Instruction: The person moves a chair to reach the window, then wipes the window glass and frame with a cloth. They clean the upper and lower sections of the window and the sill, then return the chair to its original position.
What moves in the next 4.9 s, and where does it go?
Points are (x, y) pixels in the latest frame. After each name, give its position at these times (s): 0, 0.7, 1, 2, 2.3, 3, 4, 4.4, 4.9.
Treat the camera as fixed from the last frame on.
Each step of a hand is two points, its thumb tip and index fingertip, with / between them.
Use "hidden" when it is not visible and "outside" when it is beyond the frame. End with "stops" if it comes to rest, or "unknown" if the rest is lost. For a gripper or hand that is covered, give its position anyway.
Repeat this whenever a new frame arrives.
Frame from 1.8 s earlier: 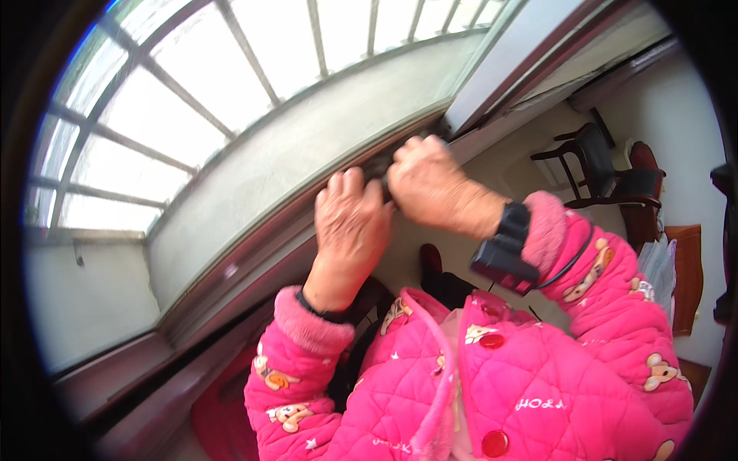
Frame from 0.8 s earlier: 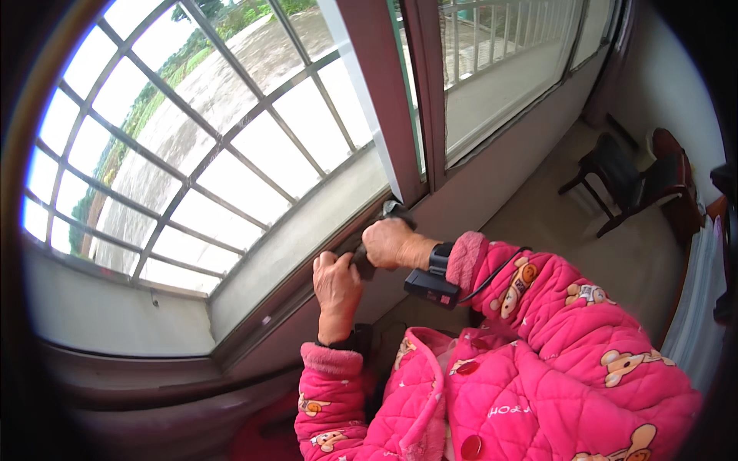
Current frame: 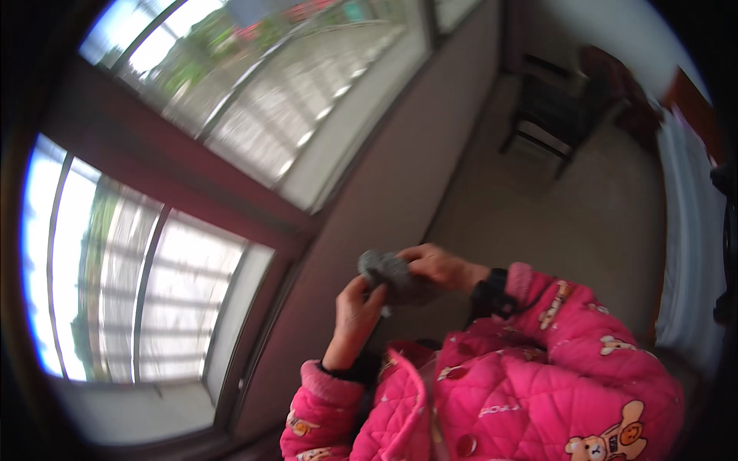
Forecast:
grey cleaning cloth: (392, 278) (514, 197) (523, 174) (586, 144) (622, 151) (666, 162) (572, 110) (587, 102) (560, 121)
wooden chair with black padding: (562, 112) (562, 112) (562, 112) (562, 112) (562, 112) (562, 112) (552, 157) (567, 149) (601, 195)
left hand: (385, 282)/(383, 276) (519, 225)/(526, 212) (498, 178)/(503, 169) (502, 138)/(503, 140) (584, 136)/(583, 137) (668, 160)/(661, 156) (553, 211)/(539, 217) (574, 205)/(571, 199) (638, 257)/(634, 251)
right hand: (413, 267)/(394, 265) (490, 207)/(483, 202) (512, 166)/(505, 162) (570, 142)/(569, 131) (607, 142)/(607, 136) (660, 155)/(656, 152) (582, 114)/(568, 113) (597, 122)/(579, 107) (574, 132)/(560, 141)

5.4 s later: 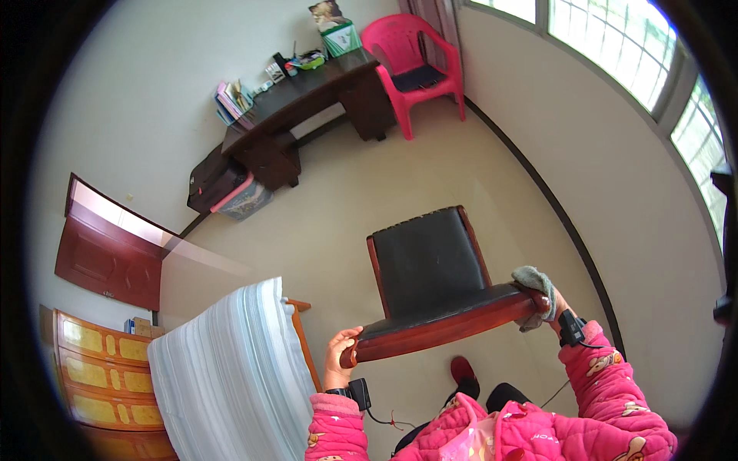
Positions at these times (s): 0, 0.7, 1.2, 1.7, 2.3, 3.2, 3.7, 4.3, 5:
grey cleaning cloth: (536, 293) (474, 223) (447, 182) (438, 155) (411, 141) (421, 155) (407, 134) (375, 143) (542, 190)
wooden chair with black padding: (435, 288) (379, 219) (350, 189) (341, 167) (331, 161) (347, 174) (343, 166) (329, 145) hidden
left hand: (350, 340)/(353, 332) (312, 298)/(315, 286) (300, 246)/(306, 239) (293, 220)/(299, 221) (285, 221)/(289, 220) (303, 231)/(309, 227) (293, 190)/(295, 192) (326, 155)/(331, 155) (510, 148)/(513, 151)
right hand: (525, 284)/(517, 294) (461, 208)/(452, 235) (431, 169)/(427, 197) (425, 155)/(424, 155) (405, 129)/(398, 152) (410, 160)/(414, 148) (399, 138)/(396, 127) (372, 140)/(365, 144) (526, 183)/(526, 182)

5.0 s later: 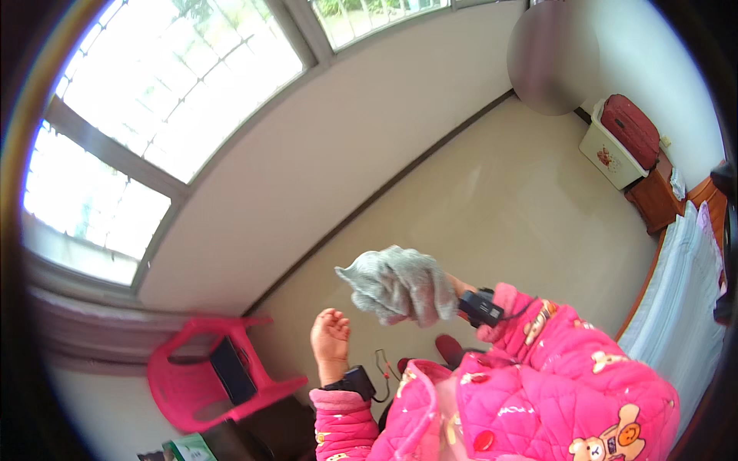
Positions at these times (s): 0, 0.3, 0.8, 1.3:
grey cleaning cloth: (400, 286) (477, 239) (506, 182) (557, 117)
left hand: (326, 319)/(330, 315) (381, 255)/(386, 254) (393, 185)/(394, 185) (403, 103)/(406, 103)
right hand: (396, 307)/(392, 306) (460, 239)/(460, 233) (497, 183)/(498, 173) (558, 122)/(567, 114)

